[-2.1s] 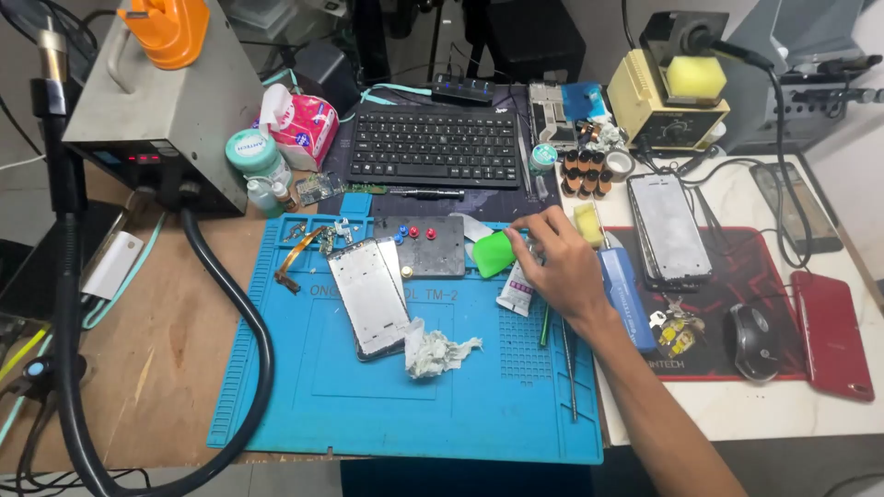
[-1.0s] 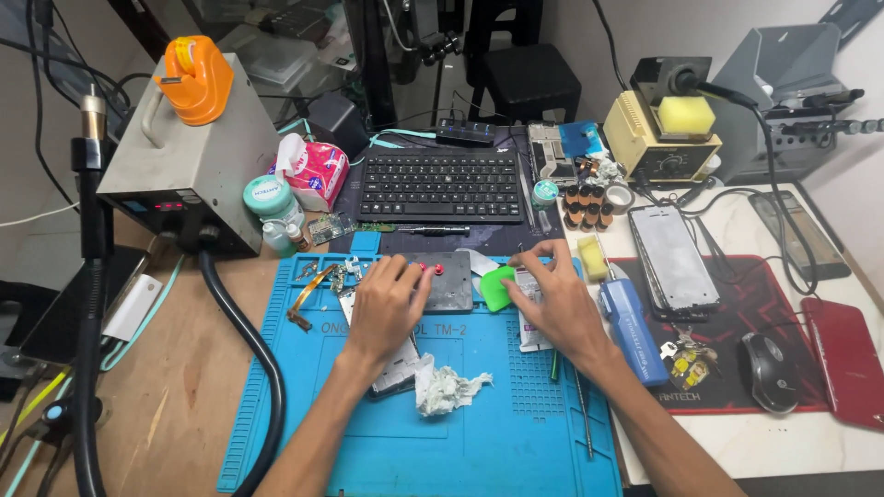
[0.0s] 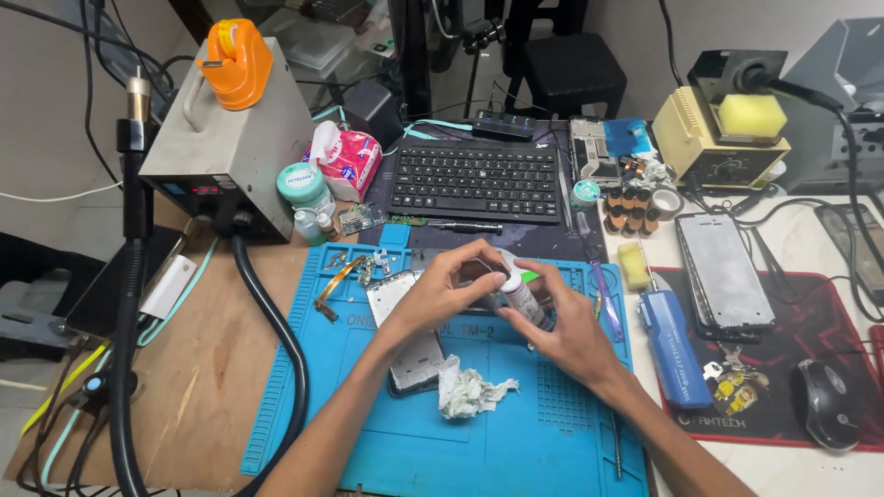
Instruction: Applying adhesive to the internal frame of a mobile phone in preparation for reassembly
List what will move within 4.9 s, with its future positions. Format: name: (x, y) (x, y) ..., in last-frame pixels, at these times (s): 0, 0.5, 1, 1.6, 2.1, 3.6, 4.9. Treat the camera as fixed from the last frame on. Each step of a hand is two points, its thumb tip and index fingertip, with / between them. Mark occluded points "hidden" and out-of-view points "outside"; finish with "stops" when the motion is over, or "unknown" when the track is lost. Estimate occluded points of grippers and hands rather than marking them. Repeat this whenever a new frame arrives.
white and purple adhesive tube: (524, 300) (525, 300) (523, 300) (518, 318) (518, 318) (523, 306) (524, 309)
silver phone internal frame: (409, 337) (409, 337) (409, 337) (409, 337) (403, 328) (448, 284) (445, 285)
left hand: (507, 282)/(509, 276) (488, 258)/(465, 281) (454, 244)/(433, 266) (415, 225)/(404, 248) (401, 217)/(395, 249) (400, 218)/(470, 196) (403, 214)/(484, 201)
right hand: (505, 319)/(520, 260) (505, 305)/(520, 272) (501, 304)/(521, 264) (425, 340)/(438, 345) (428, 341)/(441, 352) (505, 294)/(501, 296) (510, 298)/(501, 291)

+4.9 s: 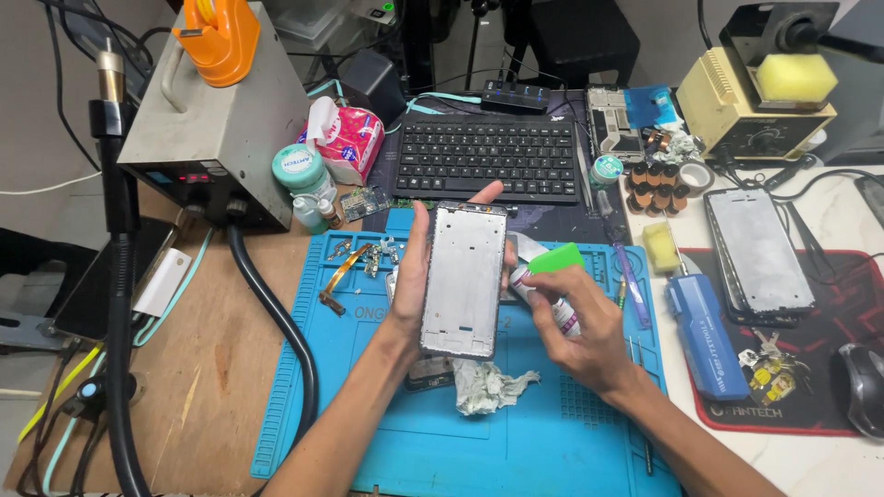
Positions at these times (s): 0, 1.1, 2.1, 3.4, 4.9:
white and purple adhesive tube: (548, 301) (544, 299) (541, 303) (561, 270) (531, 277)
silver phone internal frame: (464, 280) (377, 233) (445, 271) (443, 258) (476, 314)
left hand: (416, 201)/(505, 183) (317, 180)/(395, 153) (387, 202)/(470, 170) (450, 235)/(443, 191) (501, 239)/(496, 274)
right hand: (534, 291)/(525, 283) (524, 292)/(527, 308) (517, 308)/(513, 299) (537, 283)/(550, 247) (521, 279)/(520, 273)

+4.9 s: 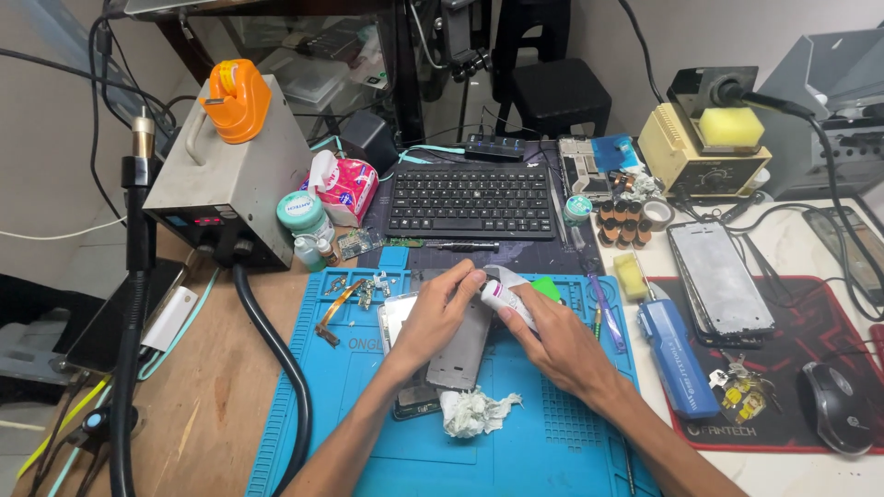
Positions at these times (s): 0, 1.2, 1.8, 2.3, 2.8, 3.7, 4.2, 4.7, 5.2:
white and purple adhesive tube: (512, 305) (513, 306) (510, 303) (509, 288) (518, 296) (518, 289) (526, 286) (538, 273) (536, 300)
silver phone internal frame: (461, 338) (465, 334) (461, 341) (459, 338) (465, 341) (465, 342) (471, 340) (463, 329) (476, 358)
left hand: (481, 269)/(478, 302) (481, 272)/(472, 302) (480, 273)/(471, 304) (472, 263)/(466, 301) (479, 263)/(470, 311) (484, 263)/(477, 312) (490, 267)/(490, 308) (469, 258)/(470, 303) (511, 288)/(513, 324)
right hand: (500, 305)/(501, 301) (500, 320)/(507, 291) (494, 311)/(500, 288) (501, 304)/(503, 275) (524, 314)/(523, 288) (518, 308)/(511, 273) (533, 300)/(524, 275) (533, 289)/(533, 265) (505, 308)/(509, 297)

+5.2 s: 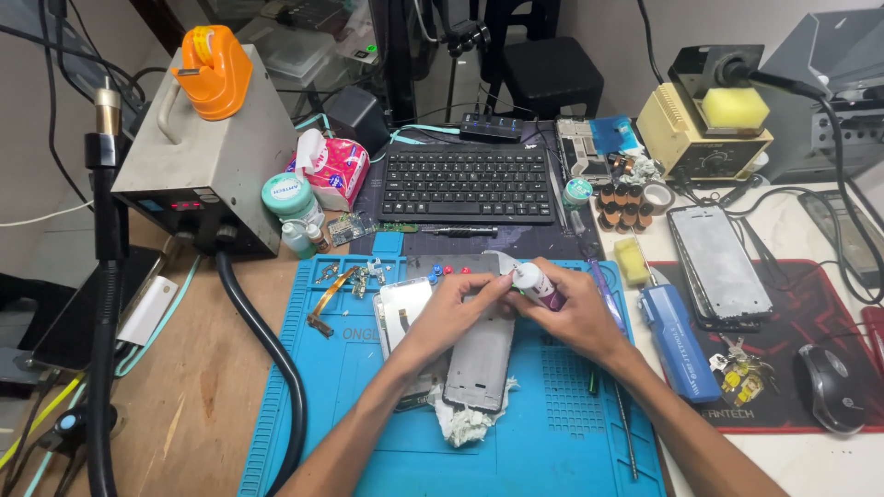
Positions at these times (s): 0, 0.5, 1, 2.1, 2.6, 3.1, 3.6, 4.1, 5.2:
white and purple adhesive tube: (540, 289) (572, 263) (559, 252) (583, 264) (574, 265) (565, 249) (594, 239) (572, 275) (567, 299)
silver phone internal frame: (481, 352) (472, 291) (468, 285) (502, 258) (500, 292) (474, 279) (478, 287) (481, 300) (488, 323)
left hand: (517, 278)/(519, 315) (466, 255)/(449, 200) (458, 251)/(452, 227) (480, 272)/(464, 259) (477, 252)/(513, 248) (450, 243)/(500, 254) (453, 253)/(497, 236) (452, 261)/(490, 230) (470, 262)/(516, 257)
right hand: (507, 298)/(512, 286) (557, 283)/(563, 269) (549, 268)/(557, 256) (552, 250)/(553, 245) (539, 251)/(538, 247) (568, 244)/(573, 216) (573, 253)/(570, 216) (580, 269)/(557, 243) (568, 294)/(554, 275)

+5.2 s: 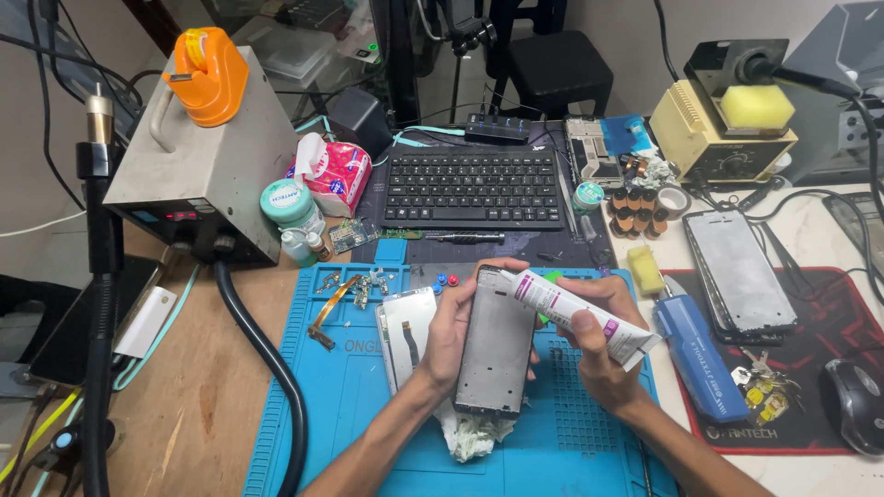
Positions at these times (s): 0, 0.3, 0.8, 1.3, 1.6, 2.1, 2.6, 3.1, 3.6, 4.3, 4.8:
white and purple adhesive tube: (580, 316) (574, 314) (572, 311) (572, 312) (571, 313) (570, 313) (571, 314) (571, 317) (556, 339) stops
left hand: (477, 277)/(526, 271) (477, 296)/(541, 277) (479, 296)/(543, 280) (482, 294)/(542, 279) (482, 295)/(542, 279) (482, 295)/(544, 279) (485, 294)/(545, 274) (487, 295)/(548, 269) (476, 284)/(540, 253) stops
right hand: (581, 312)/(566, 289) (578, 308)/(559, 284) (576, 308)/(555, 284) (576, 307)/(556, 284) (574, 307)/(555, 284) (572, 309)/(554, 285) (573, 307)/(553, 284) (571, 310)/(553, 288) (550, 334)/(538, 312) stops

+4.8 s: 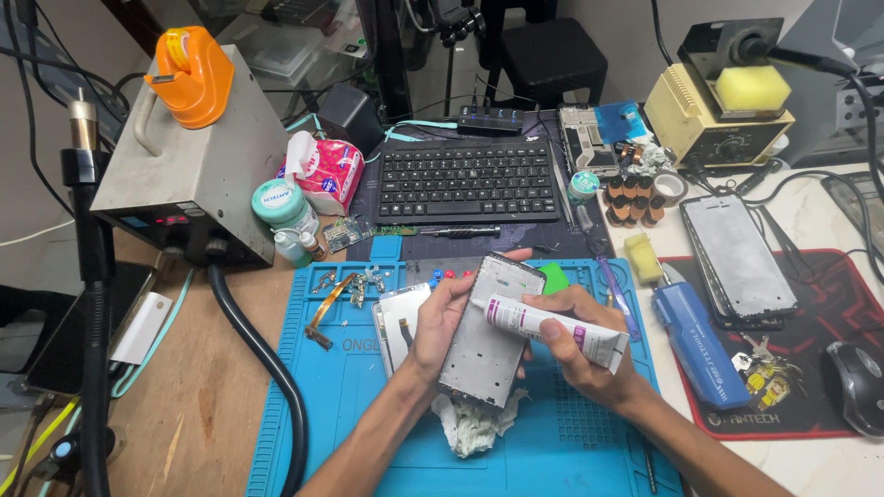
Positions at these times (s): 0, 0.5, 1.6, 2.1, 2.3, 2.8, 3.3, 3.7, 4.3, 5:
right hand: (549, 323)/(533, 307) (550, 320)/(535, 305) (553, 318)/(539, 305) (552, 317)/(541, 304) (552, 317)/(539, 306) (555, 317)/(542, 305) (558, 315)/(544, 303) stops

